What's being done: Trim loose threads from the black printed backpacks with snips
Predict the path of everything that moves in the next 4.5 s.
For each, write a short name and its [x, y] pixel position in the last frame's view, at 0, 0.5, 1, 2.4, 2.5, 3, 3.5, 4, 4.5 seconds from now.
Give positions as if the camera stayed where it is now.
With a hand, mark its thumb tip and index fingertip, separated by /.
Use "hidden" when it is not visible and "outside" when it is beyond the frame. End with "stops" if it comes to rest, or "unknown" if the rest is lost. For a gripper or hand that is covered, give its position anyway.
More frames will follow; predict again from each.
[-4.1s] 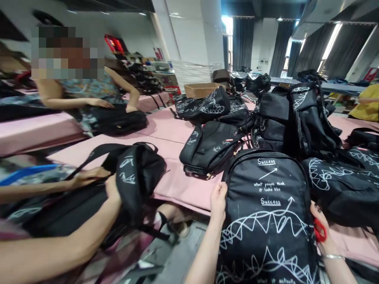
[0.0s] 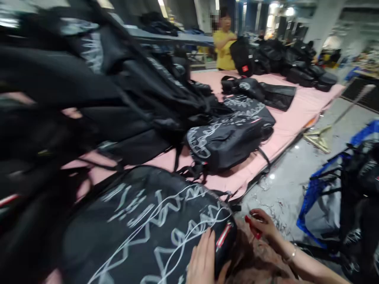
black printed backpack: [148, 233] [156, 252] [158, 249] [150, 268] [148, 270] [152, 267] [154, 268] stops
red-handled thread snips: [253, 226] [255, 246] [249, 244] [231, 236] [235, 238] [235, 238] [237, 251] [241, 241] [232, 243]
left hand: [222, 260]/[214, 234] [222, 222]/[227, 216] [230, 214]/[231, 217] [182, 281]/[189, 281] outside [194, 283]/outside outside outside outside
right hand: [251, 220]/[251, 216] [250, 226]/[254, 227] [247, 233]/[250, 233] [230, 236]/[226, 232] [233, 235]/[229, 231] [240, 236]/[234, 234] [231, 225]/[232, 237] [242, 239]/[236, 241] [235, 244]/[231, 244]

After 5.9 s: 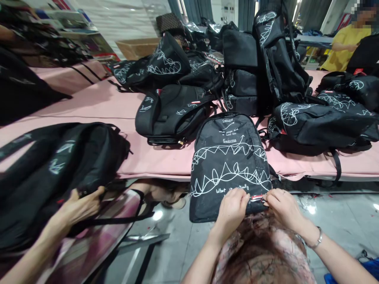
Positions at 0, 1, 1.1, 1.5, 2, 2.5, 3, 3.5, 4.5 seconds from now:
black printed backpack: [230, 166] [234, 170] [235, 170] [234, 171] [235, 171] [234, 170] [235, 169] [232, 168] [231, 167]
red-handled thread snips: [262, 199] [262, 232] [262, 232] [259, 234] [293, 211] [293, 206] [293, 199] [290, 197] [282, 198]
left hand: [247, 194]/[245, 203] [255, 195]/[253, 204] [255, 195]/[253, 204] [253, 196]/[252, 205] [262, 221]/[268, 206] [276, 234]/[277, 242] [266, 203]/[272, 209] stops
right hand: [267, 201]/[267, 203] [268, 215]/[262, 222] [269, 215]/[264, 224] [265, 210]/[261, 221] [290, 201]/[287, 199] [286, 195]/[288, 198] [284, 192]/[286, 194] [281, 193]/[283, 194] [274, 195]/[277, 196]

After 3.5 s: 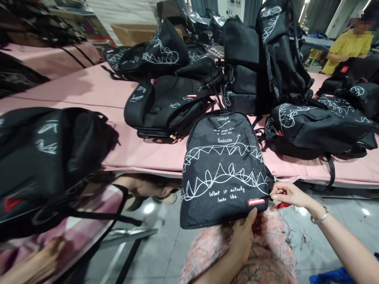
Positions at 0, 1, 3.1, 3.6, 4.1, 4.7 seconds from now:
black printed backpack: [224, 169] [223, 168] hidden [248, 177] [248, 172] [248, 174]
red-handled thread snips: [281, 203] [273, 204] hidden [243, 222] [236, 213] [235, 214]
right hand: [272, 198]/[274, 199] [265, 200]/[268, 201] [219, 222]/[214, 204] [248, 210]/[245, 205] [228, 209]/[229, 202] [227, 214]/[225, 205]

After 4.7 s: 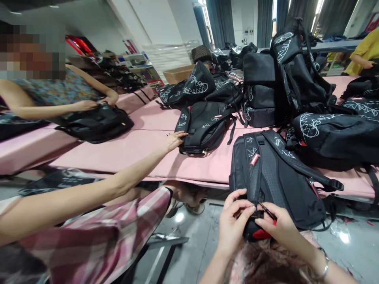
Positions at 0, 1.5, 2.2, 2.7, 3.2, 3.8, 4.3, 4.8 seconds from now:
red-handled thread snips: [265, 222] [274, 206] [260, 223] [271, 206] [262, 205] [260, 205] [259, 227] [258, 230]
left hand: [251, 207]/[252, 207] [230, 194]/[239, 202] [240, 195]/[240, 190] [239, 193]/[241, 186] [244, 194]/[244, 185] [244, 194]/[241, 185] [233, 197]/[228, 185] [246, 222]/[242, 209]
right hand: [257, 222]/[254, 214] [269, 206]/[264, 191] [258, 214]/[254, 217] [270, 208]/[265, 201] [264, 205]/[259, 203] [263, 203]/[260, 204] [246, 223]/[246, 221] [245, 225]/[248, 229]

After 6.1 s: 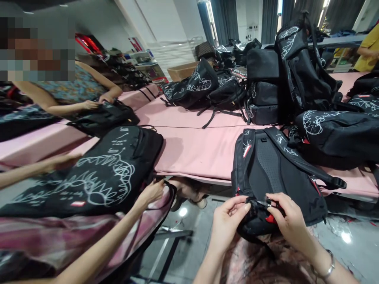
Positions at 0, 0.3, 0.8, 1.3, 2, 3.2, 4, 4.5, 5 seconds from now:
red-handled thread snips: [271, 211] [266, 205] [266, 205] [265, 205] [263, 214] [268, 224] [254, 224] [264, 216] [266, 220]
left hand: [250, 206]/[248, 200] [252, 207]/[250, 201] [253, 208]/[251, 202] [253, 208]/[251, 202] [246, 210]/[246, 202] [252, 218]/[250, 219] [235, 213]/[239, 209] [252, 231]/[247, 221] unknown
right hand: [272, 206]/[267, 198] [268, 205]/[261, 198] [267, 204]/[262, 198] [267, 205]/[262, 198] [250, 213]/[252, 212] [255, 225]/[262, 224] [243, 224]/[247, 228] [251, 204]/[253, 203] [256, 211]/[261, 217]

